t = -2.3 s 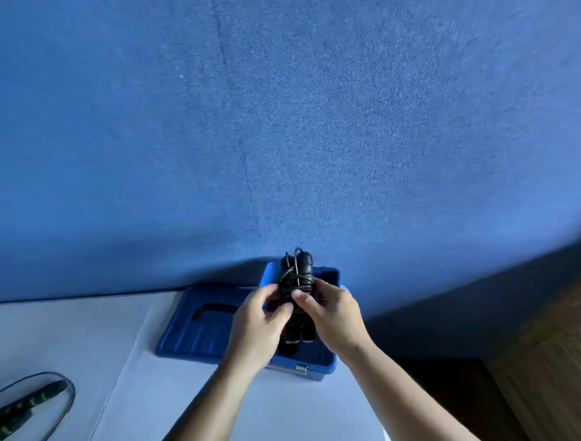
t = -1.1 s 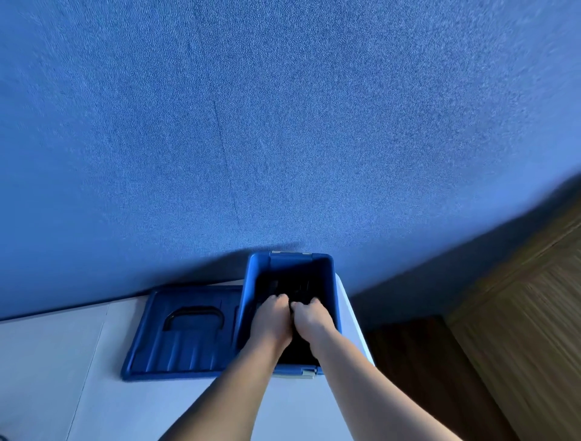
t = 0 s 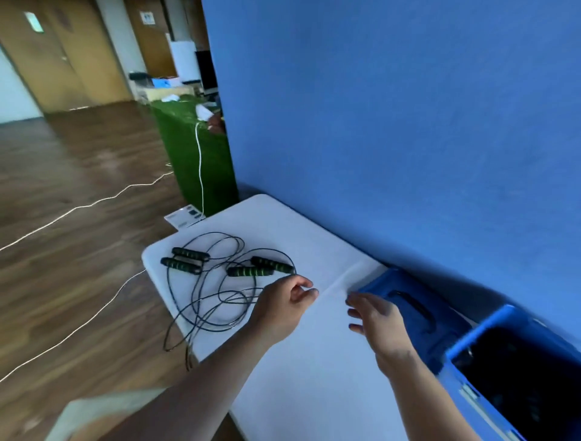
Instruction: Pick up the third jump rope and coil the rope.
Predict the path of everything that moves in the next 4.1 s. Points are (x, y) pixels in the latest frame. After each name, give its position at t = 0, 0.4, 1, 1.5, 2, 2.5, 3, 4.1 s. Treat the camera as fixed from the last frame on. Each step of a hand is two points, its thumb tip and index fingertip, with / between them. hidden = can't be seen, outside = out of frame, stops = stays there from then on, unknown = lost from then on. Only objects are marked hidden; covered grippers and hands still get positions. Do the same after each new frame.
black jump rope with green-striped handles: (260, 269) (260, 269) (268, 282) (274, 279) (323, 222) (520, 182) (566, 232) (477, 251)
left hand: (314, 292)/(308, 290) (248, 277)/(247, 273) (241, 278)/(249, 269) (251, 269)/(258, 257) (302, 222)/(306, 194) (414, 196)/(394, 210) (490, 188)/(463, 243) (434, 200)/(410, 254)
right hand: (347, 301)/(341, 302) (260, 280)/(267, 277) (254, 281)/(269, 257) (268, 273)/(270, 258) (321, 218)/(325, 201) (513, 192)/(537, 163) outside/(568, 155) (468, 213)/(460, 197)

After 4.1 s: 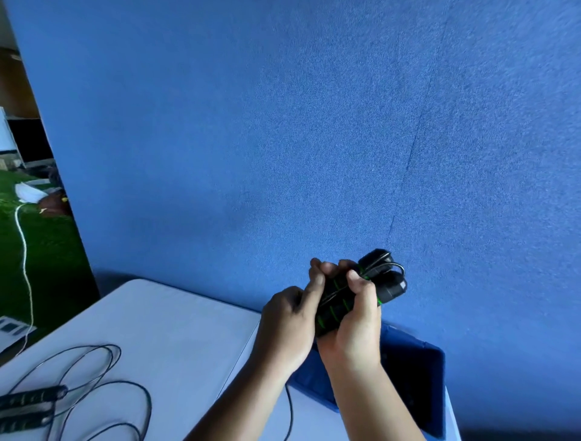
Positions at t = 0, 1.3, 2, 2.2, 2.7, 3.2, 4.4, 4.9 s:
black jump rope with green-striped handles: (350, 294) (311, 291) (308, 331) (291, 315) (307, 303) (299, 357) (280, 360) (287, 331)
left hand: (319, 271)/(312, 314) (287, 263)/(265, 297) (293, 295)/(273, 318) (268, 279)/(256, 305) (275, 271)/(266, 301) (276, 302)/(259, 330) (252, 305)/(236, 332) (251, 297)/(236, 315)
right hand: (341, 276)/(334, 266) (331, 337)/(345, 360) (333, 251)/(343, 274) (319, 316)/(321, 342) (287, 375)/(290, 408) (289, 288)/(313, 293) (278, 306)/(297, 322) (277, 380)/(286, 413)

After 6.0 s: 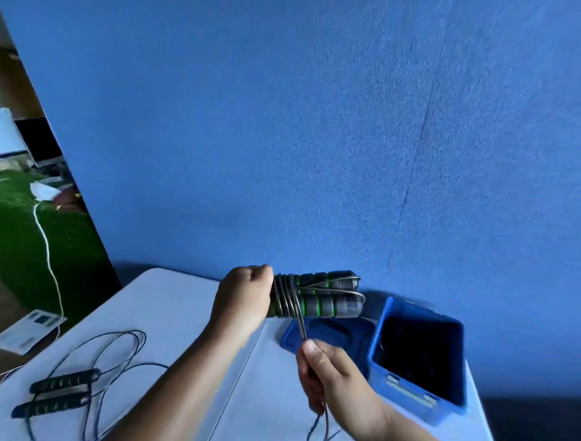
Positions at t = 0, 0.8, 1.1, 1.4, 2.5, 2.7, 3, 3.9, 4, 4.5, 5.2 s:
black jump rope with green-striped handles: (300, 296) (275, 295) (285, 289) (298, 310) (305, 313) (318, 322) (319, 333) (336, 324) (338, 323) (341, 317) (323, 320)
left hand: (263, 272)/(252, 288) (248, 263)/(243, 286) (250, 272)/(244, 290) (266, 285)/(261, 300) (270, 302)/(274, 316) (286, 325)/(288, 336) (290, 321)/(296, 339) (281, 314)/(289, 314) (277, 315)/(291, 314) (279, 338)/(284, 337) (277, 331)/(283, 301)
right hand: (299, 340)/(305, 376) (293, 295)/(295, 315) (292, 332)/(289, 361) (303, 339)/(305, 343) (324, 315)/(329, 348) (330, 328)/(311, 319) (327, 343)/(336, 358) (348, 331)/(366, 363) (350, 332)/(368, 360) (362, 320)/(363, 343) (329, 345)/(334, 348)

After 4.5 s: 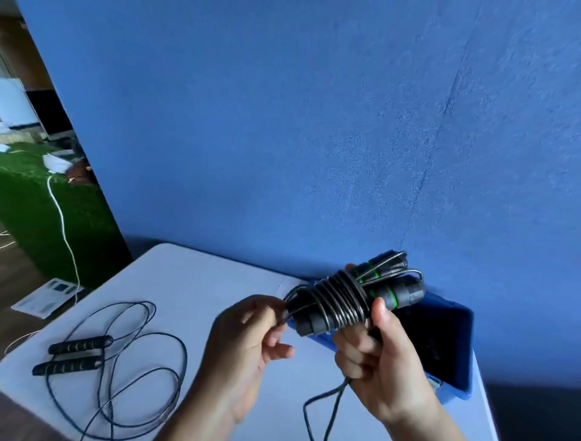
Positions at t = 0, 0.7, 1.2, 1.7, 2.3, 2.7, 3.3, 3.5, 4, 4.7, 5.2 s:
black jump rope with green-striped handles: (350, 297) (330, 299) (327, 299) (324, 301) (330, 299) (331, 302) (322, 304) (309, 297) (316, 318) (349, 323) (304, 305)
left hand: (283, 316)/(289, 315) (281, 308)/(289, 278) (304, 314)/(294, 305) (286, 303)/(280, 310) (287, 311)/(301, 306) (262, 273)/(275, 259) (343, 348)/(340, 264) (327, 323)/(324, 261) (332, 351)/(337, 296) (361, 358)/(377, 302) (318, 326)/(310, 315)
right hand: (372, 301)/(370, 325) (335, 325)/(341, 328) (331, 296)/(310, 295) (332, 296)/(311, 304) (338, 298)/(326, 313) (348, 312)/(340, 323) (324, 302)/(319, 317) (314, 333)/(315, 351) (357, 230)/(358, 254) (339, 319)/(354, 326) (329, 285)/(330, 291)

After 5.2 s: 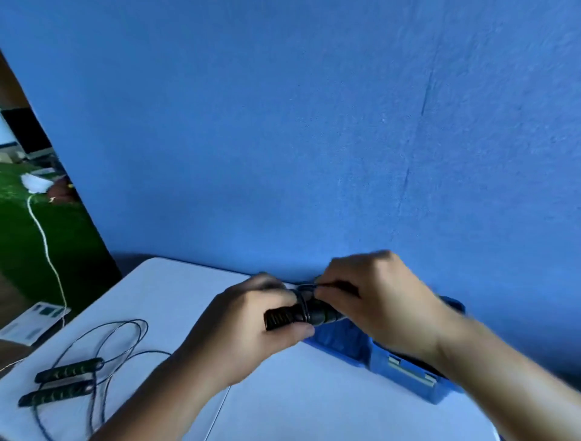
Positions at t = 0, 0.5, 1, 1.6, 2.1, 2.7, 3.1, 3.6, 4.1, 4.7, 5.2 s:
black jump rope with green-striped handles: (296, 312) (310, 316) (302, 330) (307, 329) (305, 331) (293, 334) (291, 330) (289, 319) (293, 322) (295, 328) (292, 322)
left hand: (311, 332)/(302, 321) (327, 344)/(315, 319) (316, 365)/(304, 333) (310, 357)/(304, 341) (304, 355)/(292, 336) (312, 353)/(297, 327) (314, 346)/(300, 318) (306, 333)/(296, 310) (304, 341)/(295, 307) (310, 347)/(304, 317) (306, 339)/(298, 311)
right hand: (320, 290)/(321, 296) (343, 312)/(334, 309) (326, 321)/(343, 327) (319, 282)/(328, 296) (308, 289)/(318, 302) (299, 308)/(303, 320) (312, 331)/(301, 326) (309, 323)/(312, 303) (319, 308)/(322, 315) (323, 338)/(318, 306) (316, 336)/(318, 327)

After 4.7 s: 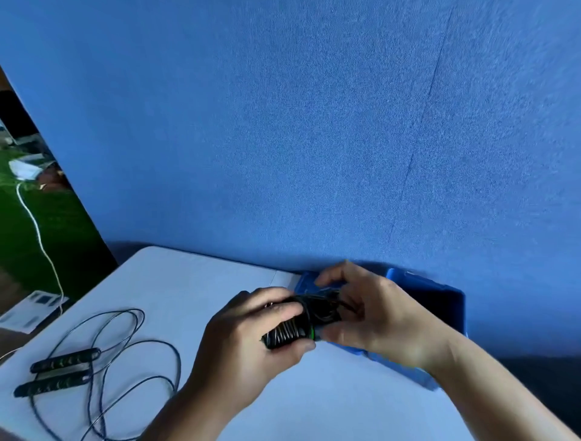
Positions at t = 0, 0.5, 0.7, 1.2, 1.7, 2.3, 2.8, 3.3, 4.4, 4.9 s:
black jump rope with green-striped handles: (295, 322) (291, 316) (293, 318) (292, 319) (295, 313) (292, 332) (285, 307) (269, 303) (259, 302) (269, 306)
left hand: (310, 341)/(304, 310) (306, 333)/(298, 304) (307, 336)/(298, 306) (310, 339)/(302, 302) (297, 332)/(302, 306) (304, 347)/(298, 325) (296, 320)/(275, 265) (283, 315)/(262, 279) (272, 316)/(259, 282) (275, 318)/(268, 283)
right hand: (324, 332)/(319, 298) (317, 330)/(319, 321) (312, 334)/(320, 328) (322, 309)/(311, 301) (302, 326)/(307, 329) (310, 329)/(307, 322) (274, 390)/(298, 383) (293, 415)/(327, 419) (342, 371)/(382, 391) (354, 368)/(373, 377)

